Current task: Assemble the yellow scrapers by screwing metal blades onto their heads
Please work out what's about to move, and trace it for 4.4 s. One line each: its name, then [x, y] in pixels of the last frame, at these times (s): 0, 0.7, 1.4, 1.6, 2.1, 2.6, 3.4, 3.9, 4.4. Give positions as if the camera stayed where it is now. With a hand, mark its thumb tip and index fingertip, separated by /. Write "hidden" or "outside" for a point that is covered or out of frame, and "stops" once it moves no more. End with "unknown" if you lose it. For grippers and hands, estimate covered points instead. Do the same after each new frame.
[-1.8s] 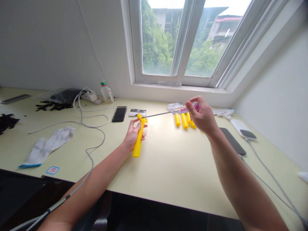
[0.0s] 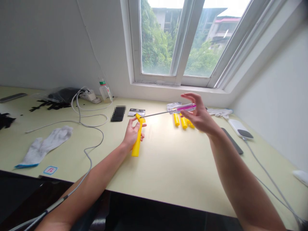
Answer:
clear and purple screwdriver: [172, 111] [171, 112] [172, 115] [170, 114] [171, 114] [159, 130] [159, 138] stops
yellow scraper: [138, 135] [139, 136] [139, 137] [138, 136] [139, 135] [135, 129] [158, 126] [182, 107] [182, 106]
black and white cardboard sleeve: [136, 112] [136, 112] [136, 112] [136, 112] [136, 112] [136, 112] [136, 112] [141, 112] [152, 119]
left hand: [142, 121]/[139, 120] [142, 122]/[140, 120] [142, 123]/[140, 120] [142, 123]/[139, 120] [139, 122]/[137, 119] [136, 121]/[132, 114] [151, 130]/[151, 121] [146, 114]/[139, 107] [155, 131]/[148, 114]
right hand: [181, 111]/[184, 98] [180, 110]/[182, 102] [182, 106]/[185, 110] [178, 113]/[181, 107] [180, 109]/[181, 109] [165, 131]/[165, 132] [167, 122]/[167, 121] [196, 103]/[196, 102] [195, 102]/[196, 101]

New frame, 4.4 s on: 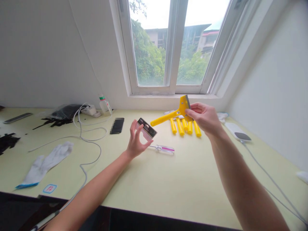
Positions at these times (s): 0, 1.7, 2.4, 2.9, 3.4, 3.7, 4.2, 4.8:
clear and purple screwdriver: [157, 148] [157, 148] [157, 148] [157, 148] [157, 148] [157, 148] [156, 149] [144, 153]
yellow scraper: [172, 115] [166, 132] [186, 122] [187, 125] hidden hidden hidden hidden
black and white cardboard sleeve: [146, 129] [166, 112] [179, 113] [179, 116] hidden hidden hidden hidden
right hand: [183, 110]/[185, 109] [171, 114]/[174, 119] [186, 110]/[188, 112] [190, 129]/[190, 125] [184, 132]/[183, 126] [183, 131]/[184, 125] [197, 127]/[197, 124] [199, 130]/[200, 125]

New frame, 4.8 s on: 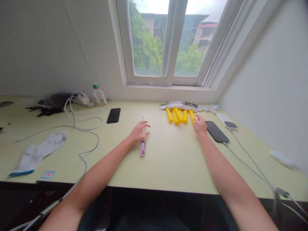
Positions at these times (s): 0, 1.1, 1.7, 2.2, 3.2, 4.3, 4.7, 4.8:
clear and purple screwdriver: [142, 141] [143, 140] [140, 139] [139, 138] [146, 129] [189, 112] [188, 124] [187, 123]
bunch of yellow scrapers: [179, 112] [170, 112] [149, 113] stops
yellow scraper: hidden hidden hidden [177, 123] [168, 145] stops
black and white cardboard sleeve: hidden hidden hidden [177, 116] [170, 127] [170, 130] stops
left hand: [149, 132]/[151, 128] [148, 131]/[151, 127] [144, 130]/[145, 120] [143, 128]/[146, 120] [153, 135]/[152, 135] [163, 132]/[161, 124] [160, 135]/[163, 127] [160, 134]/[163, 127]
right hand: [195, 119]/[195, 115] [167, 112]/[175, 111] [149, 108]/[157, 109] [173, 129]/[171, 126] [167, 135]/[165, 134] [187, 119]/[185, 121] [188, 126]/[189, 123] [184, 123]/[185, 120]

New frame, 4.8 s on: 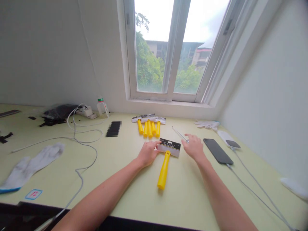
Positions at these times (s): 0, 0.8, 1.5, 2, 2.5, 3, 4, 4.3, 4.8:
yellow scraper: [165, 166] [159, 149] [159, 147] [162, 151] [167, 148] [172, 145] [179, 140] [165, 146] [157, 145]
black and white cardboard sleeve: [169, 147] [161, 132] [157, 135] [164, 141] [167, 147] [168, 153] [139, 152] [141, 150] [129, 145]
left hand: [158, 151]/[162, 143] [151, 136]/[152, 136] [157, 140]/[156, 137] [161, 145]/[161, 142] [164, 151]/[167, 148] [166, 159]/[171, 159] [135, 145]/[138, 142] [143, 143]/[145, 139] [153, 155]/[155, 150]
right hand: [183, 140]/[184, 137] [157, 155]/[158, 157] [165, 144]/[163, 146] [175, 137]/[174, 140] [176, 137]/[179, 133] [183, 133]/[188, 125] [193, 131]/[201, 128] [177, 136]/[183, 132] [189, 146]/[192, 142]

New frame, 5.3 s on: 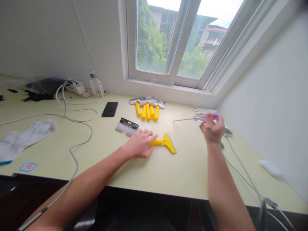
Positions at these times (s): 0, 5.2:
yellow scraper: [156, 142] [149, 138]
left hand: [153, 147]/[158, 139] [150, 154]/[159, 152]

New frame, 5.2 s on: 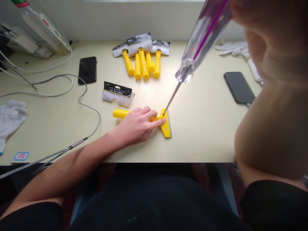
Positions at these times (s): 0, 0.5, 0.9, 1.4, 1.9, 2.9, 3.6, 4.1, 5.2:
clear and purple screwdriver: hidden hidden hidden [181, 62] [193, 52] [185, 57] [185, 57] [180, 59] [185, 53]
left hand: [152, 125]/[164, 121] [150, 121]/[162, 117] [149, 119]/[162, 115] [149, 119]/[162, 115] [148, 116]/[159, 111] [145, 111]/[155, 106] stops

